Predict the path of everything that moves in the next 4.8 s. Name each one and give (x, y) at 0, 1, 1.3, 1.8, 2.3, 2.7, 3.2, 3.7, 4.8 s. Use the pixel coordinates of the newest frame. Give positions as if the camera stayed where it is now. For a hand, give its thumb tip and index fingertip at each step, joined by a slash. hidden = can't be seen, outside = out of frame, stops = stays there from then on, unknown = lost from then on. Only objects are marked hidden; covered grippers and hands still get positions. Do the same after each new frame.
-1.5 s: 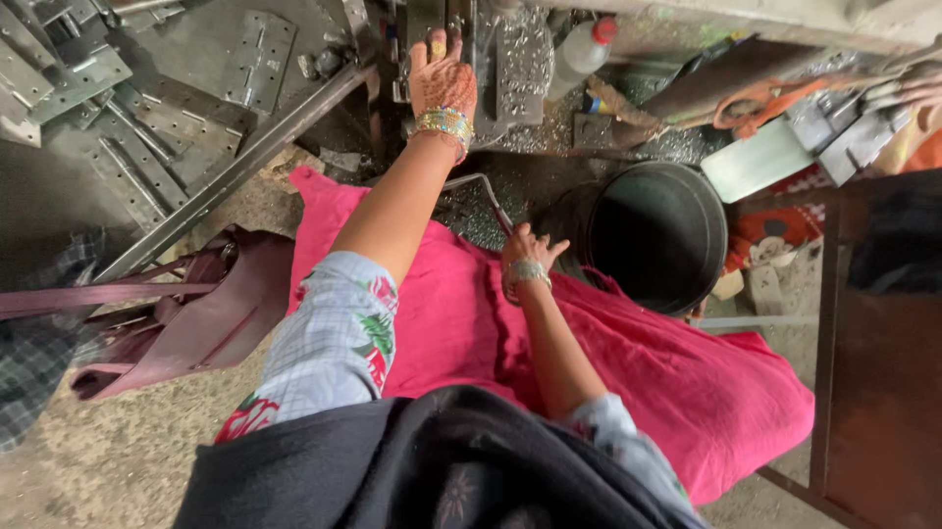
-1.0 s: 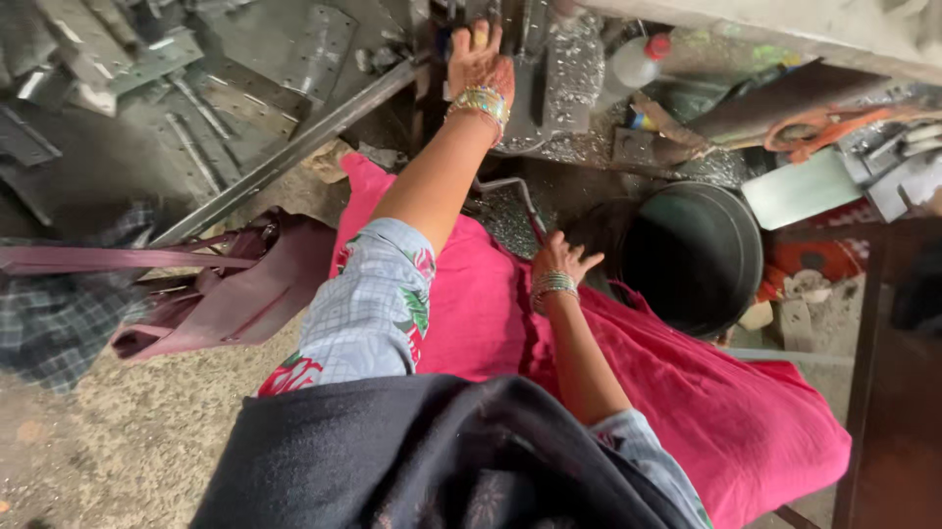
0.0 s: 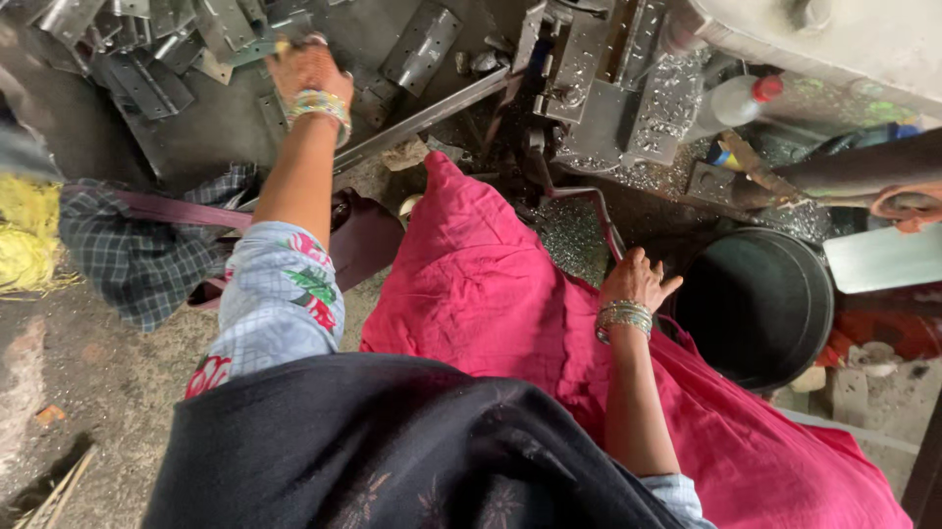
steel hinge: (358, 97) (621, 66) (626, 60) (636, 47) hidden hidden hidden hidden hidden
left hand: (339, 73)/(309, 43) (607, 138)/(601, 129) (613, 132)/(601, 130) (623, 109)/(611, 111) (621, 76)/(619, 67) (614, 95)/(608, 84) (634, 113)/(632, 90) (598, 158)/(591, 156) (615, 125)/(604, 125)

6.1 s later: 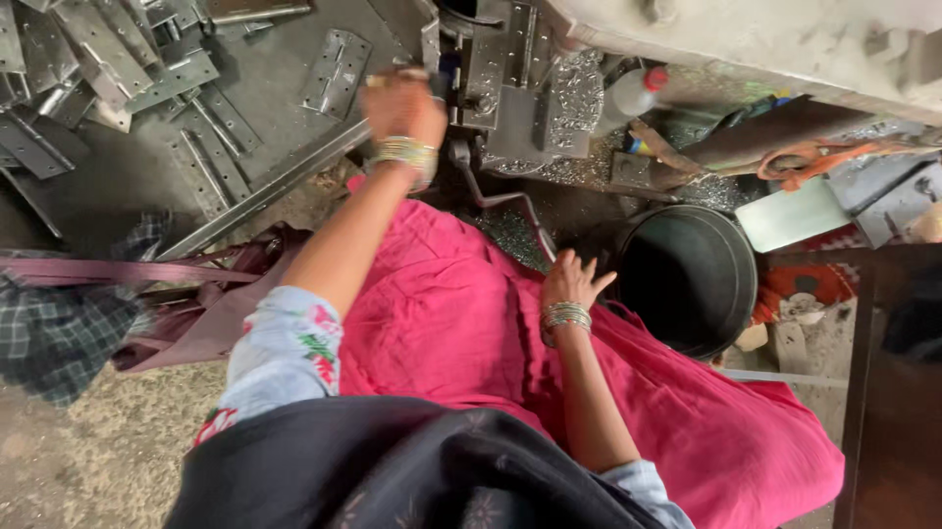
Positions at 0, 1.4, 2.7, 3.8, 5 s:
steel hinge: (337, 72) (332, 120) (514, 93) (526, 69) (533, 89)
small dark holding tool: (433, 79) (297, 106) (509, 114) hidden (517, 123)
left hand: (418, 99)/(411, 85) (300, 127)/(308, 119) (526, 148)/(521, 137) (526, 124)/(518, 127) (523, 166)/(522, 150)

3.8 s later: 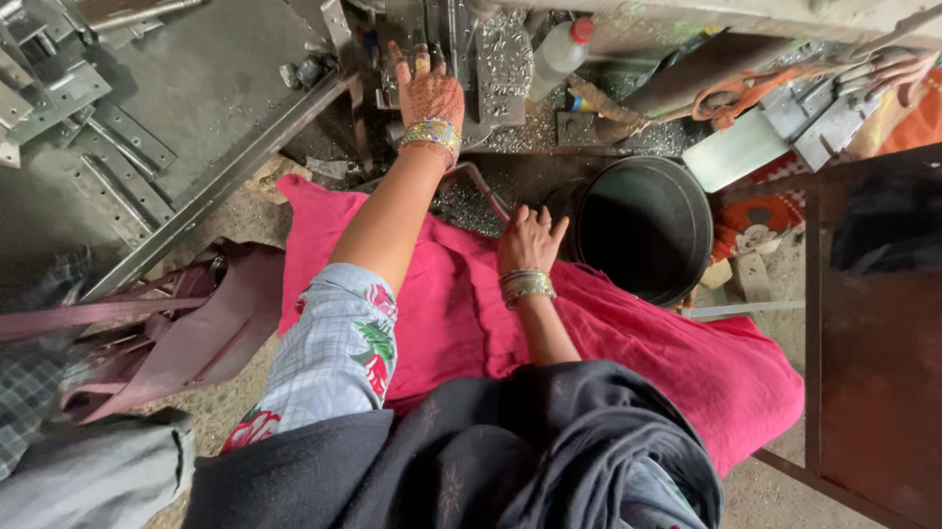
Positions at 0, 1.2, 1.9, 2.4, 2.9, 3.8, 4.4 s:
steel hinge: (433, 32) (445, 53) (446, 55) (438, 31) (437, 35) hidden hidden
small dark holding tool: hidden (436, 94) (435, 94) (433, 62) hidden hidden (306, 106)
left hand: (448, 93)/(442, 96) (451, 139)/(447, 122) (445, 149)/(439, 145) (447, 115)/(439, 116) (440, 111)/(433, 114) (430, 63)/(426, 46) (309, 129)/(289, 107)

